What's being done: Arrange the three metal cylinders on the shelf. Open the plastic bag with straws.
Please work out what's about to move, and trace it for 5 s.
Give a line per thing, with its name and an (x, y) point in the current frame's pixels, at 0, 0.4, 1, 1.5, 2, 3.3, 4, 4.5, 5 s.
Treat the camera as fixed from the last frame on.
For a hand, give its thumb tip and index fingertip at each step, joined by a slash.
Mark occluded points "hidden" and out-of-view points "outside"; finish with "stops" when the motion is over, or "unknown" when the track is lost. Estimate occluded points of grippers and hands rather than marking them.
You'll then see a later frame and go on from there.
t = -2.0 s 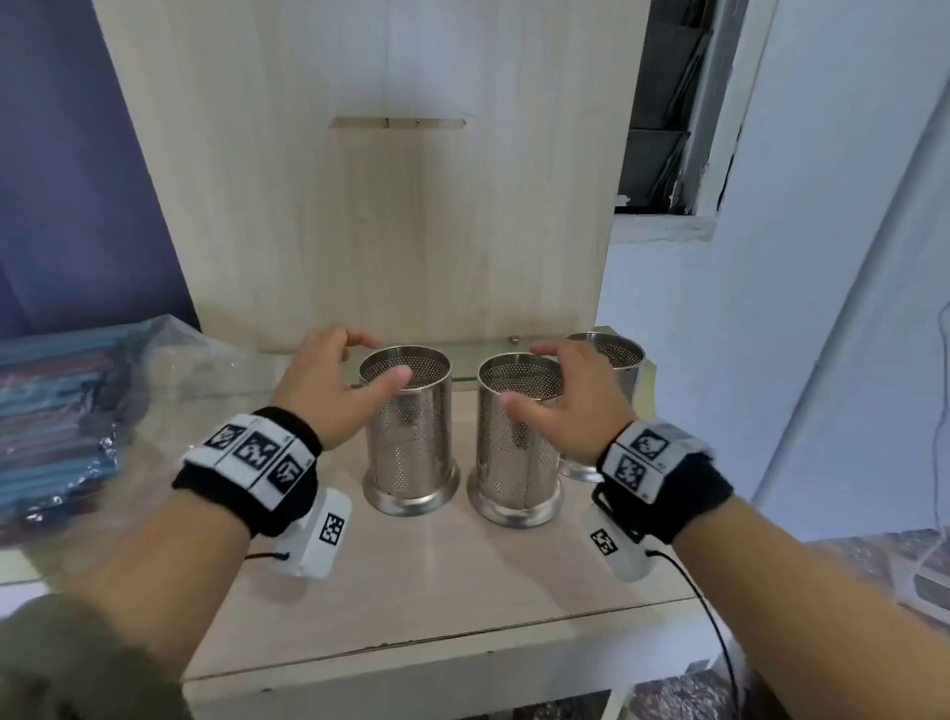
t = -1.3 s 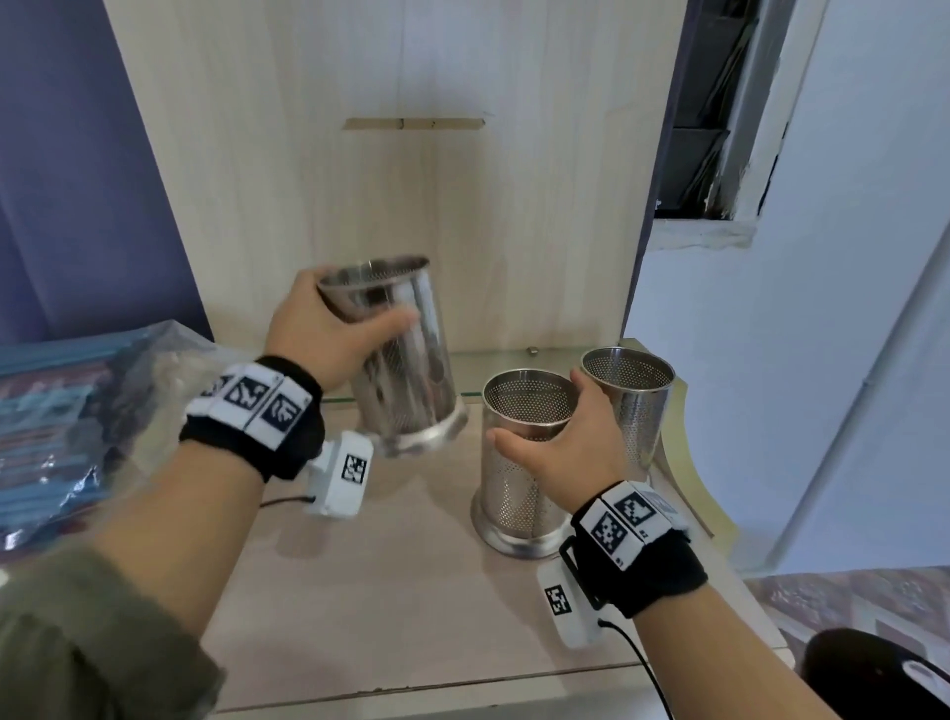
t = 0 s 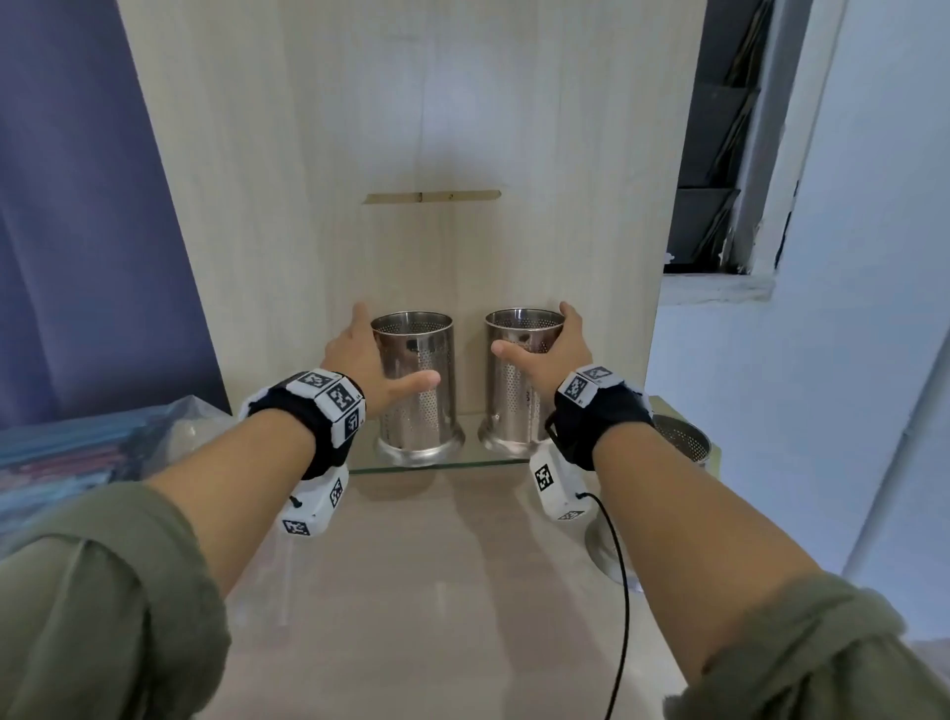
perforated metal cylinder: (658, 485) (658, 485) (633, 509) (604, 527) (650, 609) stops
clear plastic bag of straws: (89, 460) (89, 460) (89, 460) outside (16, 476) (468, 598) (494, 611) (492, 627) (495, 644)
left hand: (439, 375)/(364, 308) (303, 533)/(265, 446) (234, 611)/(183, 460) (204, 466)/(208, 466) (145, 286)/(204, 269) (457, 356)/(417, 272) (438, 169)/(487, 212) (525, 217)/(488, 212) (526, 296)/(472, 322)
right hand: (493, 347)/(565, 307) (494, 395)/(539, 342) (600, 457)/(694, 418) (568, 476)/(616, 438) (516, 455)/(585, 363) (541, 330)/(529, 343) (505, 181)/(500, 210) (521, 214)/(499, 224) (493, 304)/(481, 283)

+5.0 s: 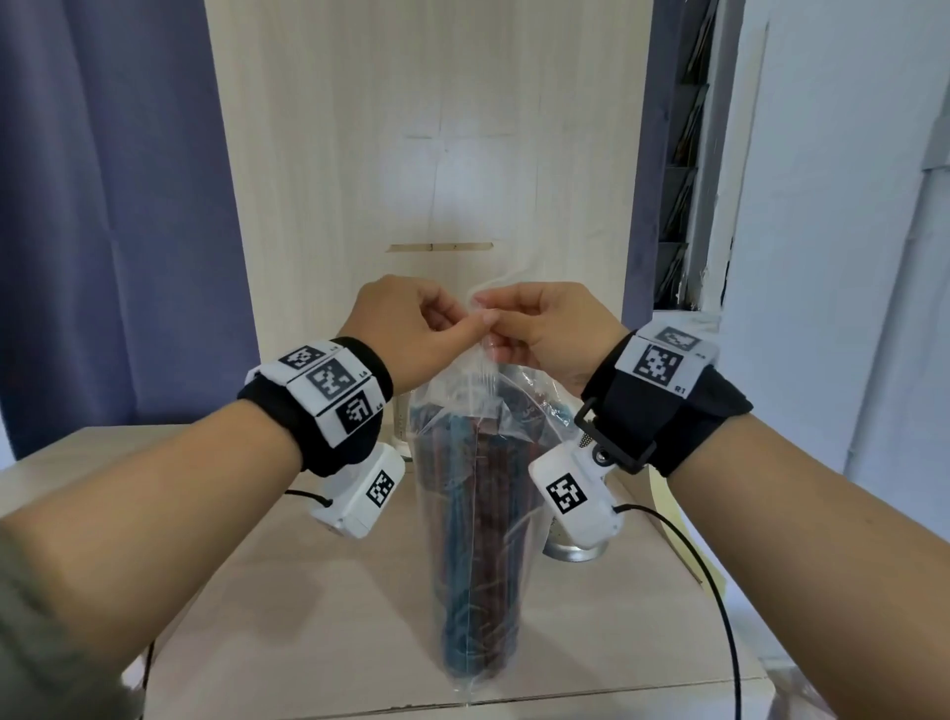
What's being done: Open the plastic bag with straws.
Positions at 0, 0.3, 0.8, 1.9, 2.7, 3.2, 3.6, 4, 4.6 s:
clear plastic bag of straws: (479, 520) (481, 521) (479, 520) (474, 522) (476, 528) (472, 532) (463, 524) (458, 532) (429, 503)
left hand: (499, 309)/(468, 326) (470, 319)/(471, 347) (453, 305)/(462, 328) (418, 301)/(408, 300) (430, 333)/(485, 318) (430, 350)/(418, 303) (396, 363)/(345, 262) (465, 473)/(386, 326) (415, 426)/(335, 328)
right hand: (481, 315)/(474, 303) (479, 321)/(462, 312) (476, 309)/(461, 307) (505, 300)/(509, 285) (499, 349)/(490, 317) (519, 345)/(521, 269) (545, 330)/(547, 279) (485, 430)/(539, 381) (443, 465)/(477, 412)

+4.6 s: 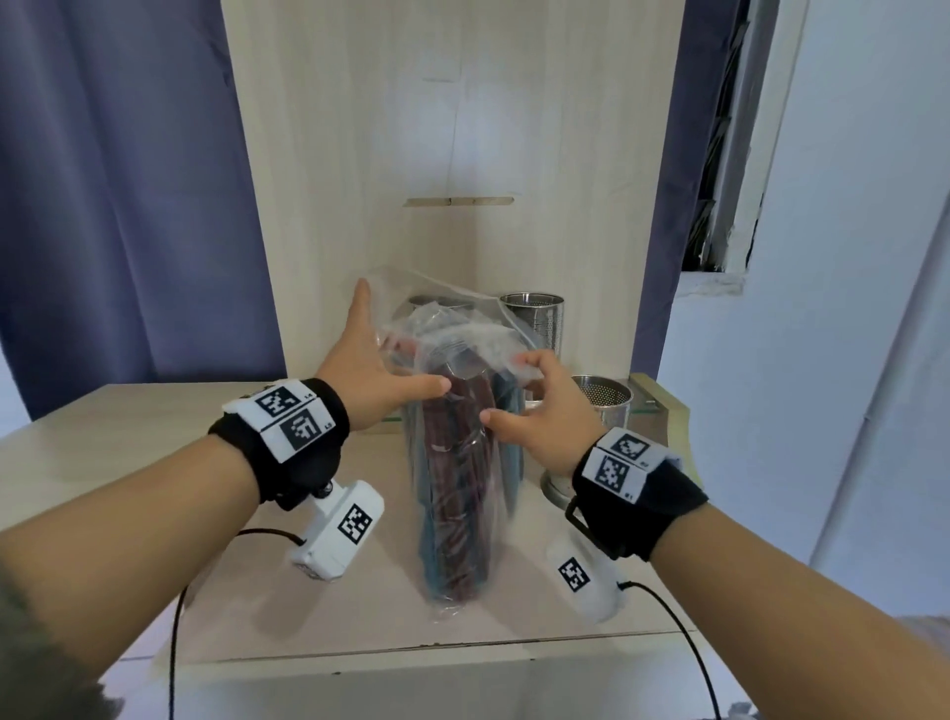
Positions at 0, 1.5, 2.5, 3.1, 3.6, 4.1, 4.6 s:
clear plastic bag of straws: (460, 453) (476, 462) (475, 466) (473, 471) (480, 480) (483, 494) (477, 493)
left hand: (441, 379)/(358, 280) (497, 431)/(488, 385) (474, 420)/(454, 360) (477, 374)/(414, 311) (452, 430)/(421, 312) (431, 458)/(446, 405) (405, 414)/(436, 359)
right hand: (471, 418)/(503, 367) (522, 407)/(520, 411) (552, 385)/(527, 351) (540, 379)/(529, 350) (540, 381)/(532, 352) (549, 373)/(550, 401) (549, 393)/(513, 346)

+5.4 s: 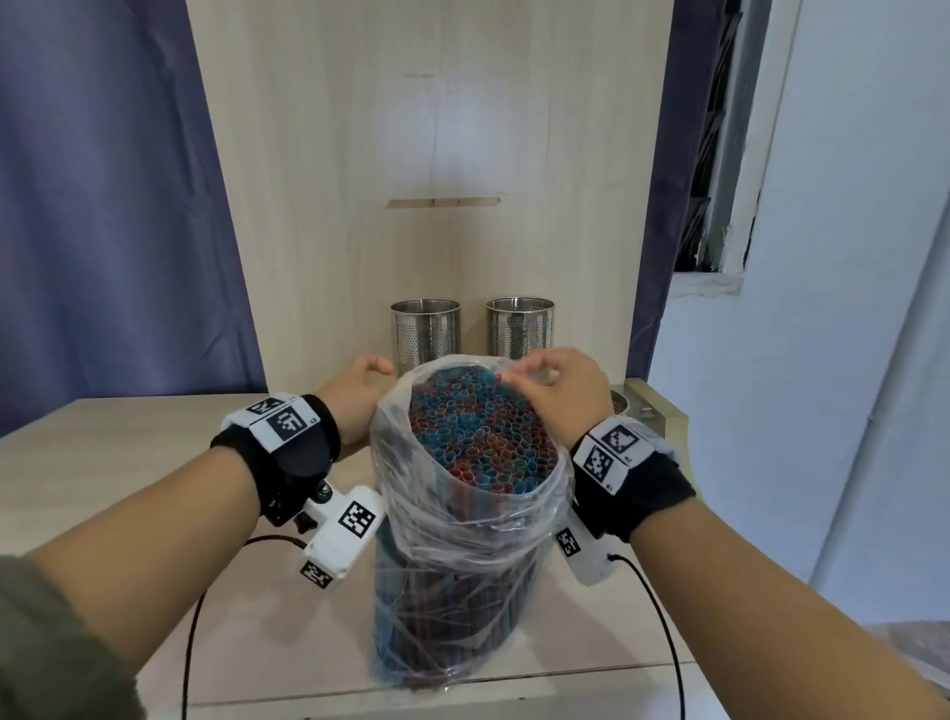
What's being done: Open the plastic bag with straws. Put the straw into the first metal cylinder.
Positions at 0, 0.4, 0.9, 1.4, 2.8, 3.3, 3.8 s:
perforated metal cylinder: (592, 444) (592, 444) (592, 444) (592, 444) (592, 444) (592, 444) (581, 470)
clear plastic bag of straws: (463, 523) (468, 522) (465, 528) (458, 534) (361, 519) (362, 540) (373, 536)
left hand: (404, 392)/(401, 381) (452, 359)/(453, 376) (406, 405)/(411, 414) (413, 387)/(421, 398) (351, 547)/(354, 412) (361, 588)/(381, 449) (399, 552)/(367, 439)
right hand: (498, 372)/(511, 374) (512, 379)/(478, 364) (514, 375)/(490, 375) (507, 446)/(508, 367) (436, 502)/(463, 449) (558, 417)/(598, 362) (563, 445)/(620, 382)

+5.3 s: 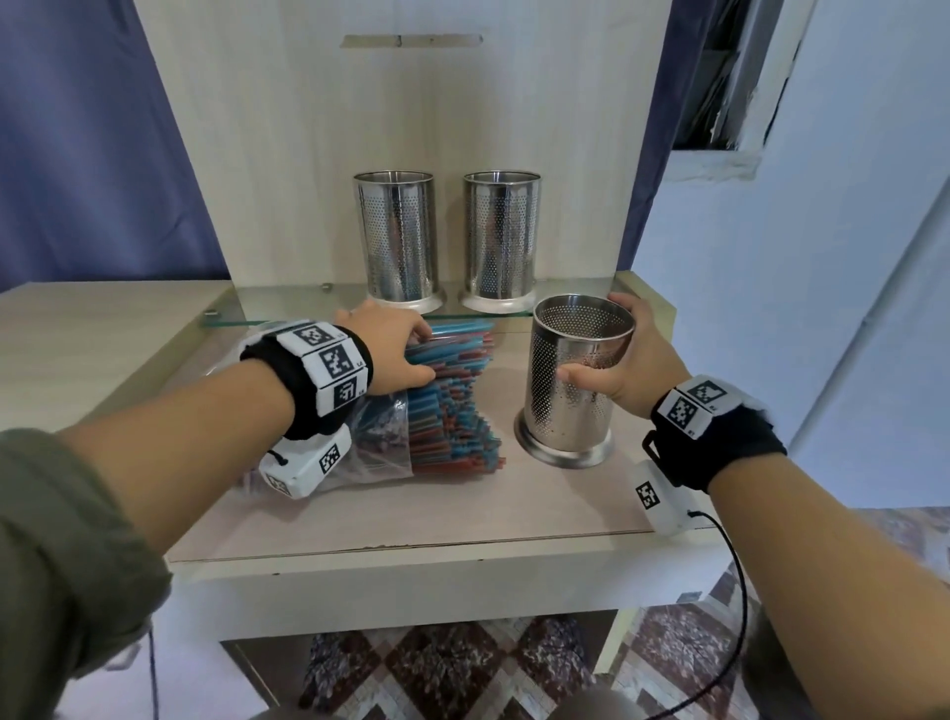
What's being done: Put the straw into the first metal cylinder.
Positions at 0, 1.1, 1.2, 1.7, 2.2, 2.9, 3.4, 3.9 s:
bunch of red and blue straws: (393, 356) (410, 288) (420, 265) (448, 173) (512, 209) (575, 311) (575, 317) (554, 319)
bunch of red and blue straws: hidden hidden hidden hidden hidden (397, 354) (410, 329) (441, 223)
left hand: (441, 362)/(433, 336) (489, 278)/(467, 279) (498, 249)/(478, 253) (508, 126)/(480, 160) (511, 117)/(507, 141) (447, 361)/(422, 356) (469, 333)/(449, 315) (497, 208)/(474, 205)
right hand: (560, 373)/(608, 298) (560, 359)/(612, 288) (560, 358)/(612, 288) (469, 297)/(509, 222) (465, 253)/(481, 270) (532, 320)/(545, 337) (534, 327)/(542, 336) (518, 316)/(523, 320)

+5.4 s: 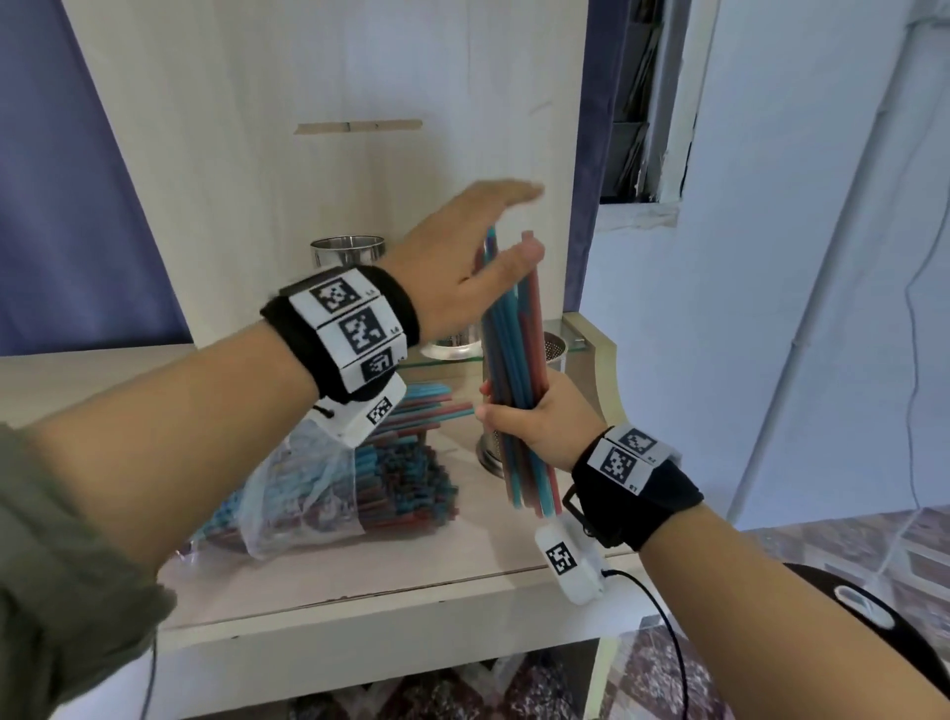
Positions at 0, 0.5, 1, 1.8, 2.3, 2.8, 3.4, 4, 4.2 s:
bunch of red and blue straws: (517, 374) (526, 414) (572, 338) (545, 340) (535, 349) stops
bunch of red and blue straws: (508, 371) (520, 414) (563, 338) (540, 340) (528, 350) stops
small bunch of mostly blue straws: hidden hidden hidden hidden hidden (378, 406) (375, 408) (371, 398) (374, 377)
left hand: (538, 238)/(533, 178) (549, 323)/(559, 294) (488, 281)/(494, 247) (524, 369)/(504, 346) (522, 370)/(497, 336) (431, 417)/(415, 382) (431, 423)/(406, 384) (413, 406)/(400, 396) (417, 386)/(397, 375)
right hand: (477, 406)/(483, 394) (482, 414)/(496, 406) (523, 334)/(535, 328) (505, 324)/(518, 332) (510, 330)/(509, 328) (510, 382)/(550, 325) (514, 377)/(557, 328) stops

